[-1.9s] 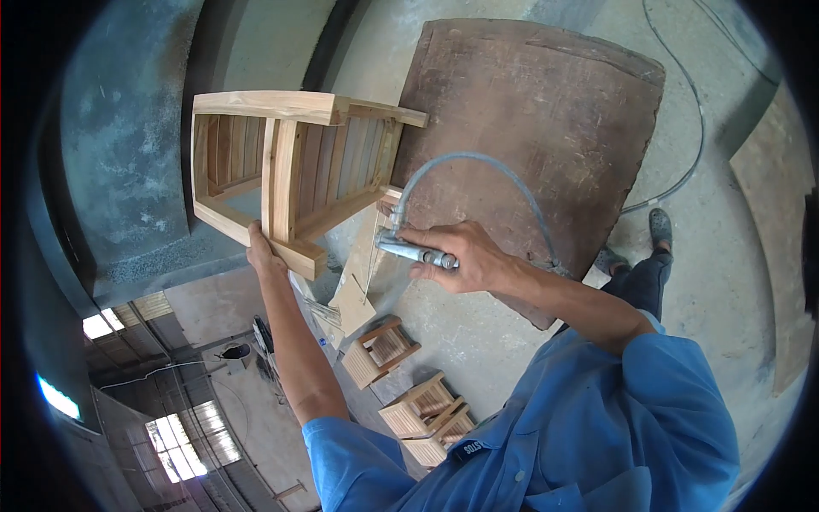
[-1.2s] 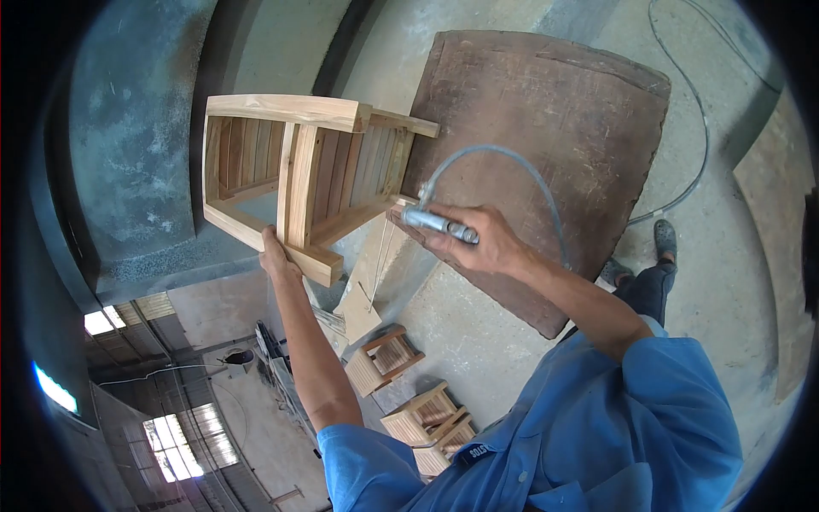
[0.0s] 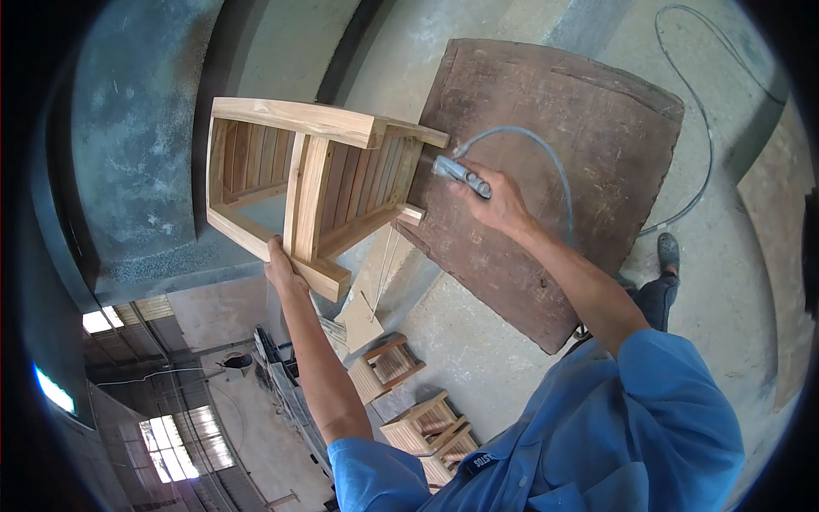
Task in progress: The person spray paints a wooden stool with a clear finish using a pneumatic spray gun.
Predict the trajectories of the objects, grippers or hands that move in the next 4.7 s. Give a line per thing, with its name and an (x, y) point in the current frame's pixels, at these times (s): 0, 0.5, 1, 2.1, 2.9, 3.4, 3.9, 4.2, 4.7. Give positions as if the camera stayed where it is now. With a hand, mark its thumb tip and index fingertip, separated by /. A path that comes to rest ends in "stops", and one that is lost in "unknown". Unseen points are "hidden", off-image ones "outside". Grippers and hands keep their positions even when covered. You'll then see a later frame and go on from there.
slatted wooden stool: (311, 186) (311, 184) (310, 180) (312, 176) (305, 171) (305, 174) (285, 170) (277, 174) (277, 193)
metal spray gun with hose: (459, 175) (440, 200) (435, 180) (486, 155) (455, 222) (590, 151) (431, 206) (265, 150) (222, 209)
left hand: (276, 236)/(283, 239) (275, 235)/(282, 236) (275, 232)/(282, 234) (277, 226)/(281, 228) (278, 228)/(280, 231) (279, 230)/(281, 235) (278, 233)/(280, 237) (278, 236)/(280, 240) (296, 247)/(294, 252)
right hand: (450, 189)/(457, 168) (433, 211)/(436, 194) (427, 188)/(433, 171) (476, 161)/(485, 146) (465, 246)/(451, 204) (598, 189)/(565, 139) (447, 219)/(417, 190) (280, 174)/(249, 139) (226, 229)/(226, 209)

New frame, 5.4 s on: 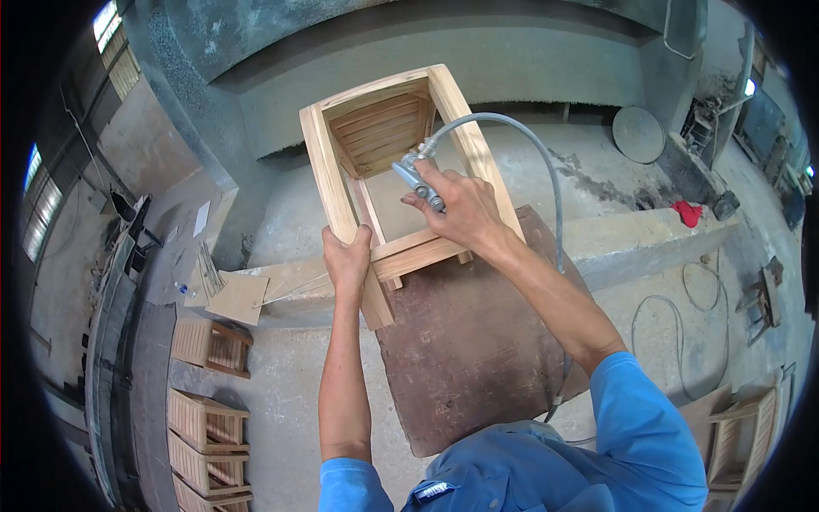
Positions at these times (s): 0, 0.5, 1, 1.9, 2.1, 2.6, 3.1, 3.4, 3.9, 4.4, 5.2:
slatted wooden stool: (397, 179) (396, 175) (396, 181) (395, 179) (398, 179) (406, 174) (386, 186) (385, 185) (380, 178) (375, 178) (381, 193)
metal spray gun with hose: (418, 184) (411, 177) (439, 174) (374, 204) (409, 186) (570, 190) (502, 172) (487, 170) (498, 167) (480, 175) (485, 181)
left hand: (363, 227)/(346, 226) (362, 228)/(344, 226) (363, 232)/(346, 230) (368, 242)/(346, 237) (367, 242)/(347, 238) (360, 222)/(346, 219) (340, 225)/(327, 228) (347, 226)/(333, 229) (345, 222)/(328, 222) (343, 219)/(325, 223) (353, 239)/(335, 242)
right hand: (408, 201)/(417, 165) (402, 196)/(410, 161) (430, 190)/(439, 158) (379, 213)/(381, 185) (407, 202)/(413, 180) (562, 200)/(566, 177) (498, 174)/(500, 162) (487, 172)/(483, 163) (496, 169)/(495, 160) (481, 177)/(477, 171) (486, 184)/(480, 180)

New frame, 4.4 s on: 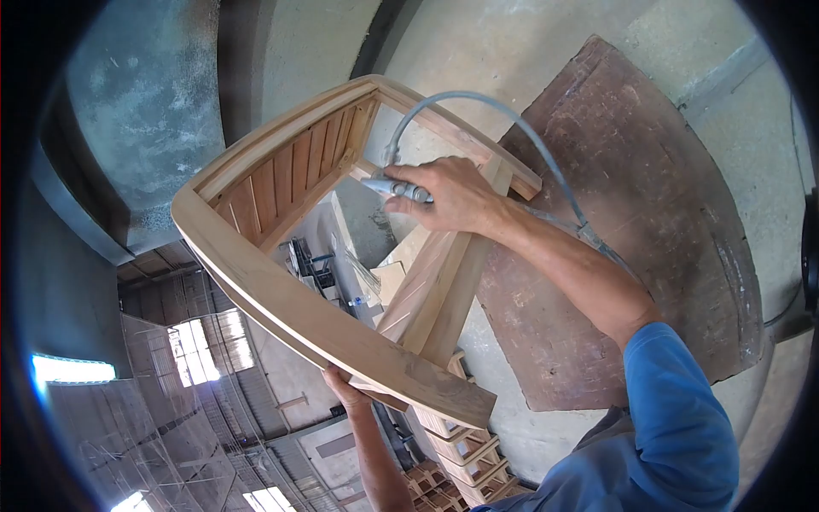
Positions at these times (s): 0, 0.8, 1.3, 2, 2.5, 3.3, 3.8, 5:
slatted wooden stool: (339, 243) (352, 266) (361, 272) (349, 260) (346, 248) (352, 249) (354, 253) (351, 231)
metal spray gun with hose: (397, 188) (407, 199) (411, 213) (377, 191) (346, 215) (438, 80) (456, 119) (616, 356)
left hand: (328, 362)/(333, 344) (343, 378)/(348, 359) (348, 386)/(350, 368) (337, 375)/(345, 357) (327, 357)/(335, 346) (332, 361)/(340, 351) (326, 355)/(335, 344) (305, 328)/(316, 312)
right hand: (392, 209)/(394, 175) (402, 223)/(405, 195) (406, 239)/(411, 213) (366, 219)/(376, 189) (327, 275)/(336, 195) (420, 90)/(442, 101) (442, 152)/(462, 126) (600, 379)/(601, 346)

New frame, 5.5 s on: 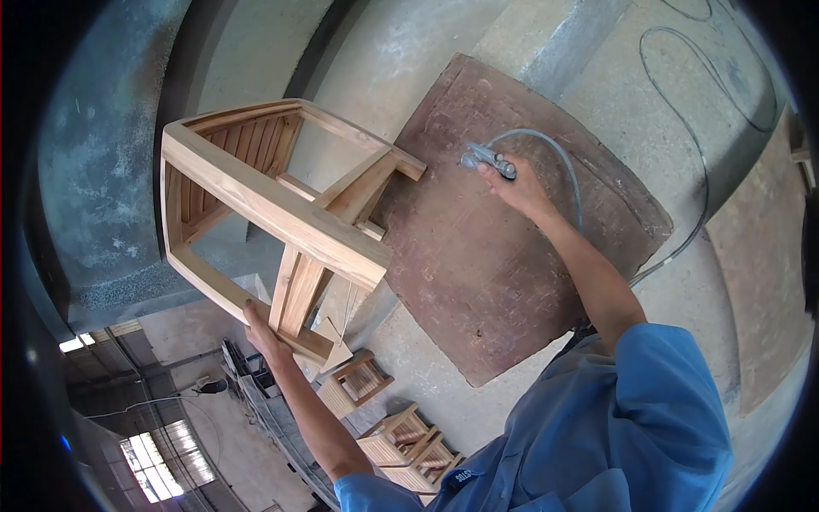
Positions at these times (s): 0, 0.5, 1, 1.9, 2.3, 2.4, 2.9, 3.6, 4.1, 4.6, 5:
slatted wooden stool: (284, 218) (276, 224) (325, 301) (352, 270) (348, 255) (349, 253) (336, 253) (326, 253) (326, 238) stops
metal spray gun with hose: (488, 159) (536, 217) (623, 277) (594, 333) (610, 293) (608, 283) (422, 199) (391, 177) (459, 206) (557, 294) (503, 394)
brown square turntable board: (512, 215) (512, 215) (512, 215) (512, 215) (508, 224) (510, 226) (494, 239) (490, 228) stops
left hand: (248, 303)/(255, 303) (256, 308)/(261, 307) (307, 362)/(311, 355) (397, 383)/(381, 376) (388, 352)/(384, 349) (376, 353)/(377, 350) (313, 353)/(325, 351) (302, 341)/(315, 341) (298, 333)/(311, 329) (302, 333)/(314, 333) (311, 332)/(319, 335)
right hand: (481, 168)/(484, 162) (542, 231)/(535, 231) (624, 288)/(620, 284) (594, 348)/(593, 332) (608, 305)/(606, 286) (606, 299)/(604, 274) (427, 232)/(407, 178) (388, 203)/(387, 161) (452, 232)/(443, 172) (559, 317)/(550, 287) (513, 412)/(489, 386)

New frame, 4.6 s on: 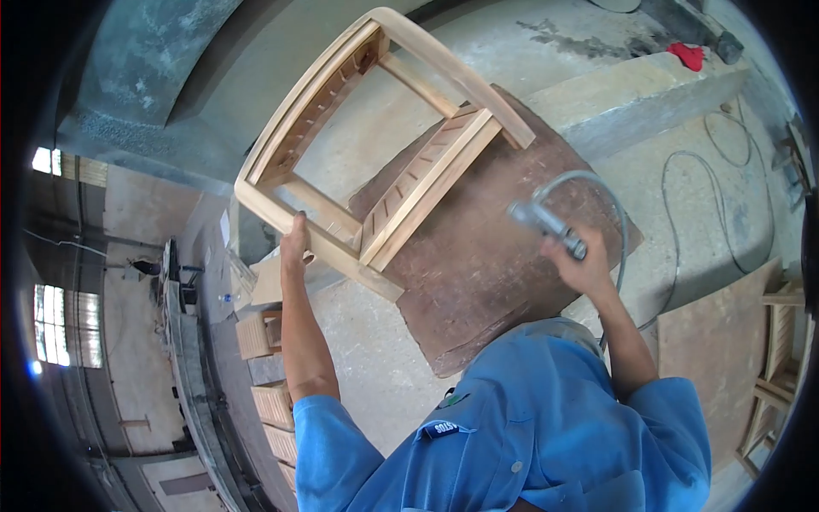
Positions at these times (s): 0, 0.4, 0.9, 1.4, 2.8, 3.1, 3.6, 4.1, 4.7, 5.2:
slatted wooden stool: (371, 154) (372, 154) (370, 154) (370, 142) (386, 137) (380, 153) (393, 186) (397, 177) (407, 171) (431, 154)
metal spray gun with hose: (548, 225) (479, 298) (456, 236) (334, 169) (558, 83) (505, 200) (450, 318) (500, 296) (458, 320) (400, 328)
brown square turntable board: (486, 230) (486, 230) (486, 230) (486, 230) (486, 230) (486, 230) (486, 230) (471, 238) (466, 236) (476, 233)
left hand: (302, 213)/(304, 226) (310, 217)/(306, 232) (313, 225)/(311, 228) (315, 226)/(314, 228) (320, 230)/(317, 232) (336, 244)/(333, 246) (326, 279)/(319, 266) (290, 264)/(291, 253) (284, 246)/(290, 235) (364, 310)/(371, 307)
right hand: (545, 240)/(543, 221) (480, 320)/(470, 286) (458, 256)/(451, 221) (330, 197)/(326, 156) (549, 101)/(564, 75) (500, 211)/(507, 204) (440, 329)/(454, 307) (484, 307)/(503, 282) (444, 333)/(465, 305) (389, 342)/(401, 312)

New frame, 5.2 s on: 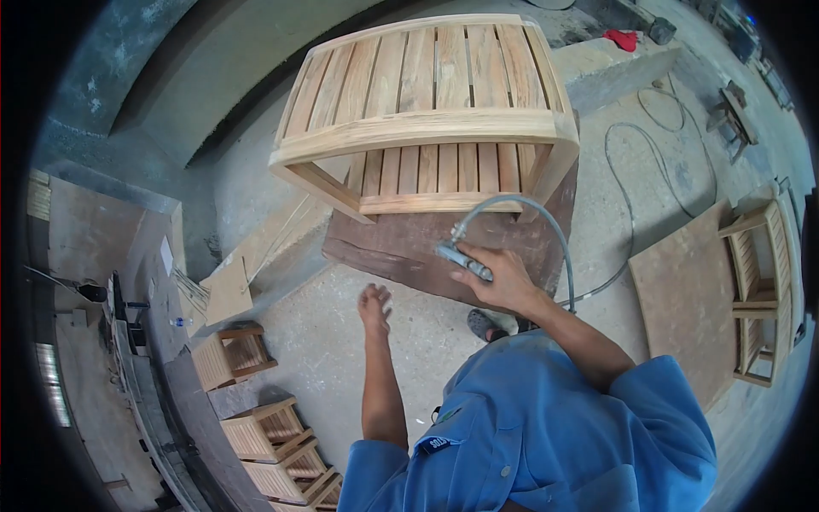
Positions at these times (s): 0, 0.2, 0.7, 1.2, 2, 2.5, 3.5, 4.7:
slatted wooden stool: (429, 118) (430, 116) (454, 119) (453, 114) (454, 122) (449, 128) stops
metal spray gun with hose: (463, 261) (488, 276) (668, 271) (716, 227) (743, 230) (640, 255) (596, 281) (559, 220)
brown square turntable board: (454, 205) (458, 203) (481, 207) (494, 201) (506, 193) (494, 205) stops
left hand: (370, 285)/(373, 284) (417, 304)/(418, 302) (496, 254)/(492, 244) (491, 251)/(477, 241) (460, 254)/(450, 243) (482, 338)/(473, 335) (506, 392)/(499, 392) (428, 336)/(424, 339)
right hand: (456, 278)/(458, 246) (485, 296)/(484, 264) (672, 292)/(663, 260) (719, 260)/(706, 214) (745, 257)/(741, 209) (638, 265)/(638, 245) (596, 293)/(589, 268) (551, 232)/(559, 208)

